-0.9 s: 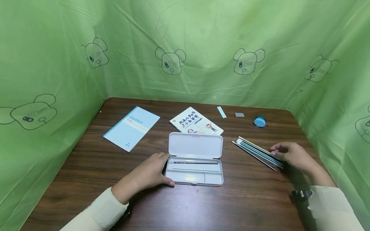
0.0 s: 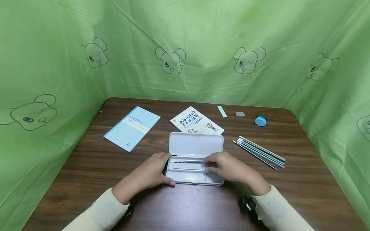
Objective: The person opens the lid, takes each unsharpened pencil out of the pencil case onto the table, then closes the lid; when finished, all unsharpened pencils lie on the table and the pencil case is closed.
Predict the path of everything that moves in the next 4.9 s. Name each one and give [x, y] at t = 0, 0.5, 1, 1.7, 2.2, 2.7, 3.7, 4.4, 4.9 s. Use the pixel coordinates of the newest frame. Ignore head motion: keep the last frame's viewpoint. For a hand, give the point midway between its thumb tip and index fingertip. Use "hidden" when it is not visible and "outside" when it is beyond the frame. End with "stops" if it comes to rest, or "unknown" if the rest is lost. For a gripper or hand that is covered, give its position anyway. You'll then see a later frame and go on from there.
teal pencil: [196, 170] [196, 170] [196, 170] [203, 166] [260, 152] [264, 146] stops
right hand: [203, 169] [202, 173] [202, 174] [215, 169] [267, 156] [269, 150] [232, 149] [202, 168] [203, 170]

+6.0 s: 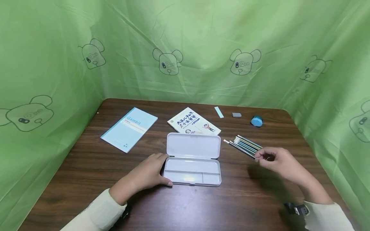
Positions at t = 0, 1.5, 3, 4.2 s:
dark pencil with pale end: [245, 151] [247, 157] [249, 159] [249, 159]
right hand: [257, 161] [252, 161] [216, 165] unknown

